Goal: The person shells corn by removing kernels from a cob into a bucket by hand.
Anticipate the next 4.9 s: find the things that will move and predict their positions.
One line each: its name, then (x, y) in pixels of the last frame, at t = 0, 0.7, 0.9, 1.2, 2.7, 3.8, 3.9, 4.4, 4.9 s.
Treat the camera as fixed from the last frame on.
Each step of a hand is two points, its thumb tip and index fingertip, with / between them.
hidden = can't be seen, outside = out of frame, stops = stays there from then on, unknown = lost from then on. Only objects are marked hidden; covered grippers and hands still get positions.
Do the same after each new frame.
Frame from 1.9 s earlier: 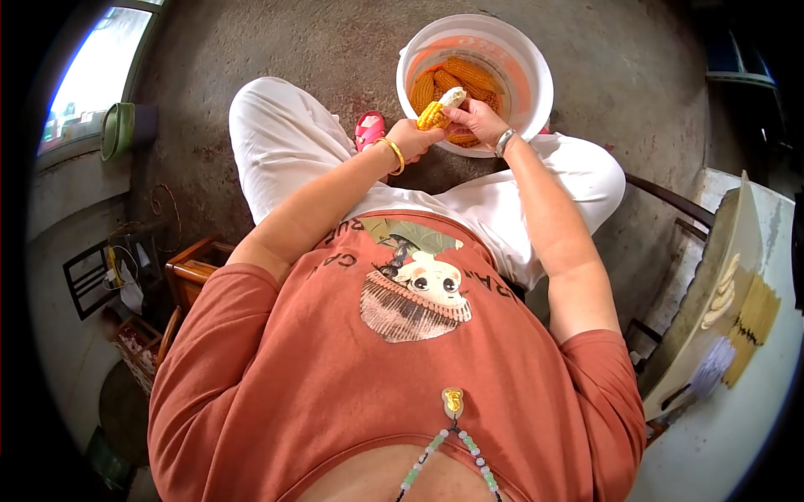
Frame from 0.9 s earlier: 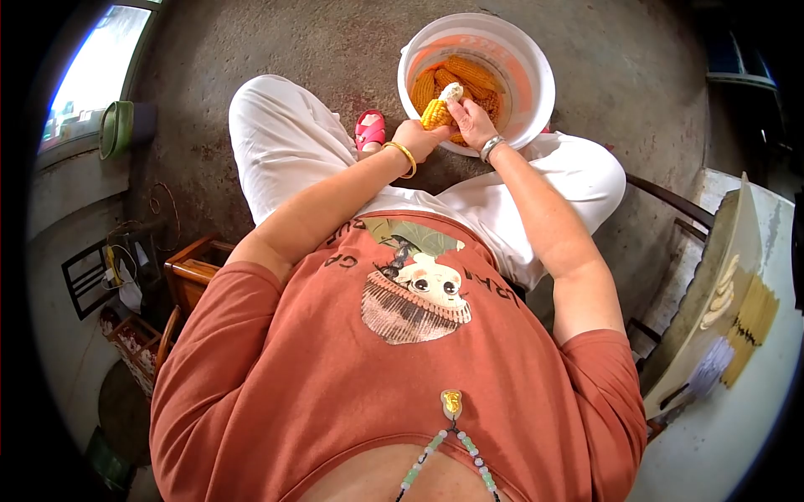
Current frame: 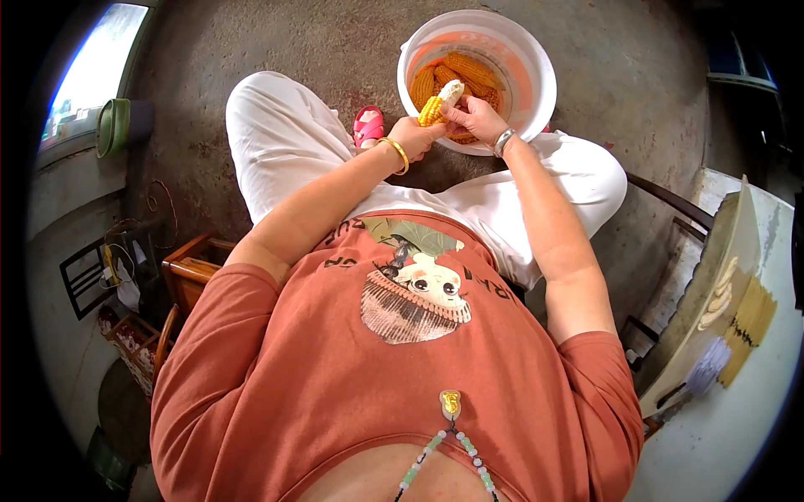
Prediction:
right hand: (444, 105)/(443, 106) (451, 98)/(453, 109) (447, 109)/(459, 109) stops

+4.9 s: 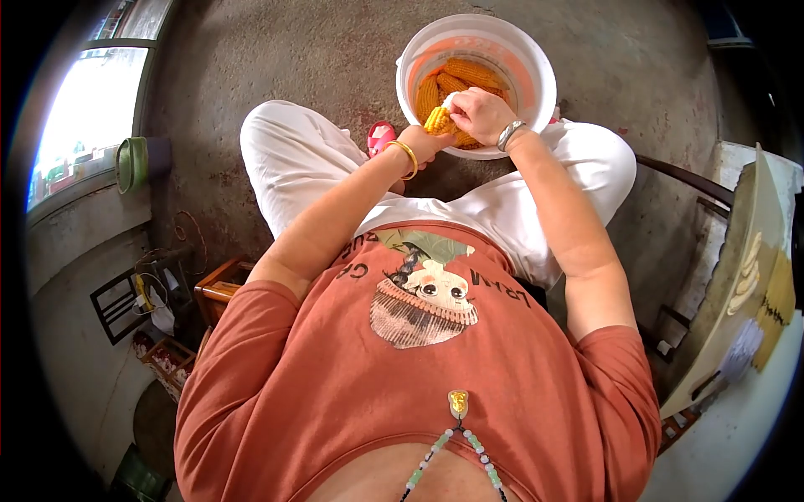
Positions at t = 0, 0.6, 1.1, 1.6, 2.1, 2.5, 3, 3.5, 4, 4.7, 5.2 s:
right hand: (456, 113)/(459, 110) (452, 118)/(459, 113) (457, 111)/(467, 109) (458, 103)/(467, 97) (444, 115)/(460, 115) (447, 111)/(457, 111) (446, 115)/(456, 114) (447, 107)/(457, 108) (440, 117)/(456, 115) (445, 111)/(453, 111) (443, 112)/(444, 117)

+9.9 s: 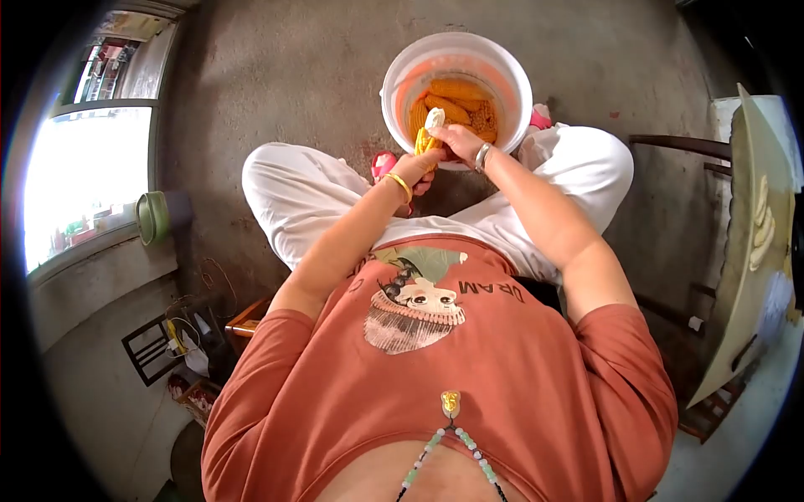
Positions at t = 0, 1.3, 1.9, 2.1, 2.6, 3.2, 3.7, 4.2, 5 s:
left hand: (441, 154)/(438, 162) (445, 150)/(435, 164) (446, 152)/(436, 165) (447, 150)/(436, 165) (446, 152)/(435, 166) (445, 149)/(435, 165) (448, 154)/(435, 168) (435, 155)/(415, 158) (435, 153)/(415, 160)
right hand: (431, 131)/(428, 142) (442, 137)/(442, 131) (444, 135)/(442, 132) (443, 135)/(443, 132) (448, 132)/(447, 128) (441, 136)/(441, 134) (444, 139)/(443, 133) (446, 122)/(451, 120) (434, 136)/(437, 131)

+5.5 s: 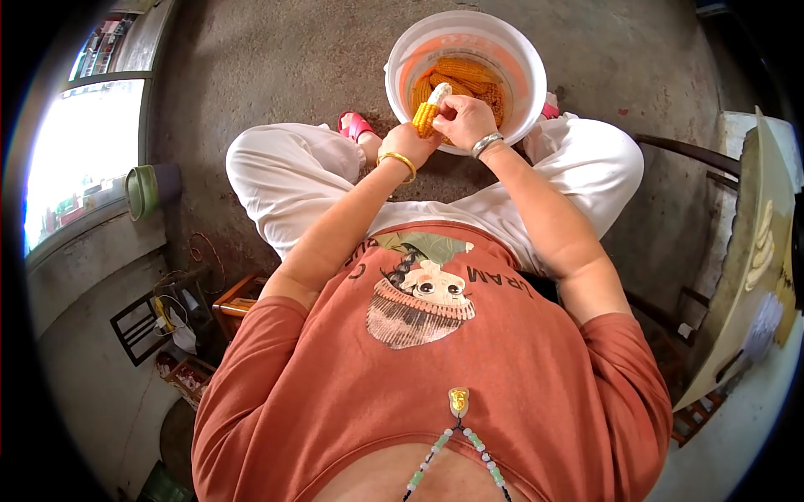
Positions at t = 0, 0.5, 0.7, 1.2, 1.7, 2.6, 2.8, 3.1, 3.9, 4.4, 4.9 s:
left hand: (440, 137)/(416, 141) (440, 135)/(418, 140) (435, 133)/(417, 139) (438, 137)/(429, 149) (439, 137)/(435, 146) (445, 139)/(431, 150) (444, 137)/(431, 151) (443, 134)/(433, 149) (447, 134)/(437, 151) (448, 143)/(428, 150) (435, 138)/(410, 136)
right hand: (436, 118)/(444, 115) (436, 116)/(444, 113) (460, 100)/(468, 99) (440, 113)/(447, 112) (432, 123)/(430, 119) (440, 120)/(436, 118) (439, 121)/(434, 119) (436, 124)/(430, 119) (445, 120)/(448, 116) (446, 129)/(452, 123) (444, 122)/(456, 119)

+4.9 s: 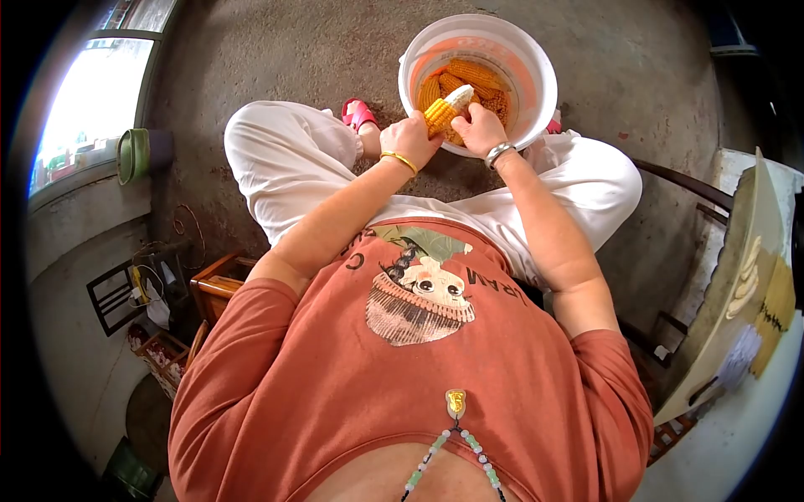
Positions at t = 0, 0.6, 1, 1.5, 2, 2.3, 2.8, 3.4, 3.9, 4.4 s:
left hand: (442, 135)/(417, 130) (445, 130)/(432, 137) (442, 134)/(428, 134) stops
right hand: (453, 121)/(465, 120) (441, 118)/(450, 114) (439, 118)/(449, 114) (448, 111)/(450, 108) (444, 111)/(453, 109) (448, 111)/(451, 108) (442, 113)/(447, 106) (446, 114)/(449, 106) (446, 115)/(452, 111) (466, 101)/(472, 104)

